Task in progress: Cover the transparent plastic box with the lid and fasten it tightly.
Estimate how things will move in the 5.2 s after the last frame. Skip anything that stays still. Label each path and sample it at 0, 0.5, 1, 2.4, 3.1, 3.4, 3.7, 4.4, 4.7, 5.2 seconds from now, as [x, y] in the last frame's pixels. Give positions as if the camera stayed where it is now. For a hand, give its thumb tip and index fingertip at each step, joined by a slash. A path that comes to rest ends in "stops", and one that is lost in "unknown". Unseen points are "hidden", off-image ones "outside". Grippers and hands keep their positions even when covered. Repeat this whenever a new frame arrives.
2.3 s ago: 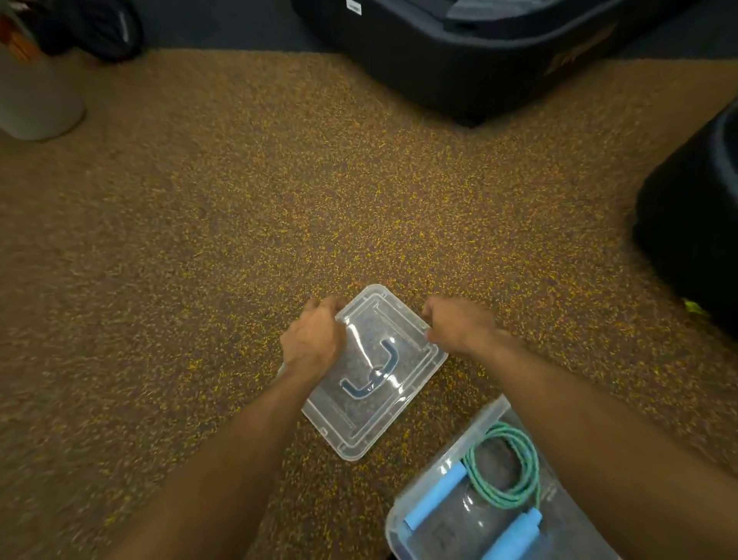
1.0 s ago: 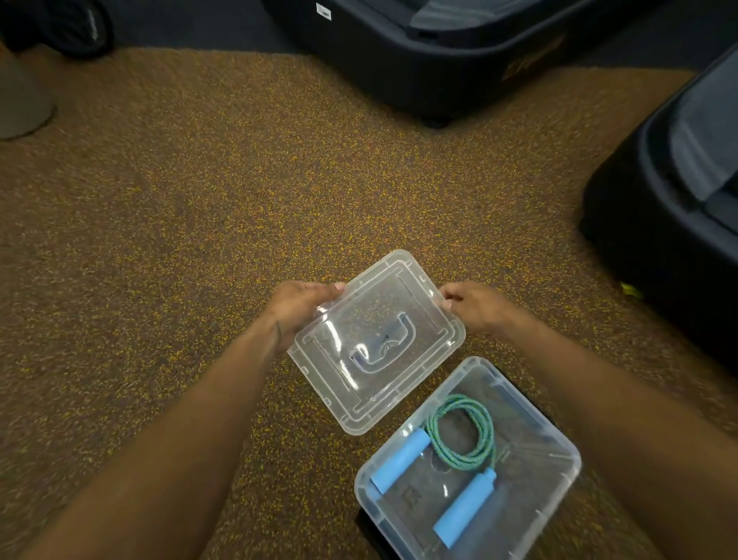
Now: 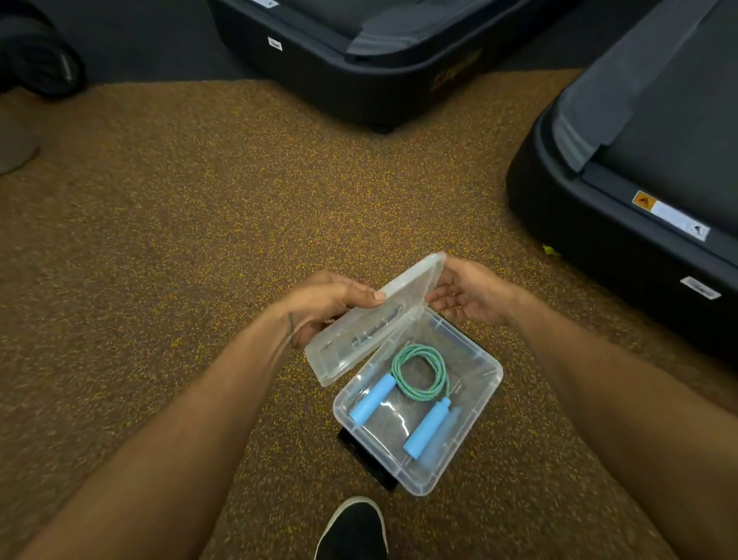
transparent plastic lid with black handle: [376, 320] [409, 351] [417, 384] [424, 397] stops
left hand: [382, 304]/[380, 306] [435, 360]/[423, 355] [395, 324]/[389, 317] [408, 335]/[416, 307] [460, 391]/[460, 346] [462, 398]/[457, 348] [464, 407]/[455, 351] [465, 411]/[459, 349] stops
right hand: [439, 253]/[424, 290] [462, 302]/[455, 302] [478, 333]/[465, 318] [484, 360]/[492, 353] [480, 331]/[473, 353] [488, 329]/[477, 334] [472, 334]/[470, 328] [474, 327]/[470, 321] [480, 332]/[469, 327] [475, 349]/[468, 335]

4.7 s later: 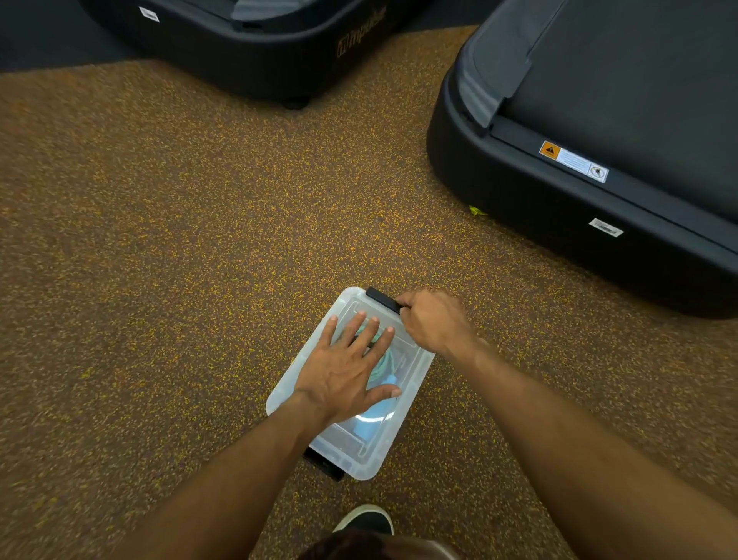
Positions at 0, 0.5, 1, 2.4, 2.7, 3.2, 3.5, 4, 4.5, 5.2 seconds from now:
left hand: [400, 385]/[390, 324] [399, 386]/[390, 324] [380, 384]/[381, 331] [275, 457]/[274, 438] [289, 450]/[282, 434] [275, 441]/[287, 432] [279, 439]/[288, 439] [284, 438]/[288, 438] [296, 419]/[290, 432] [284, 434]/[315, 434]
right hand: [408, 306]/[398, 301] [404, 323]/[399, 310] [400, 356]/[400, 320] [327, 485]/[323, 426] [338, 478]/[320, 428] [346, 476]/[320, 428] [350, 475]/[320, 430] [333, 480]/[319, 432] [331, 484]/[323, 426] [335, 487]/[329, 428]

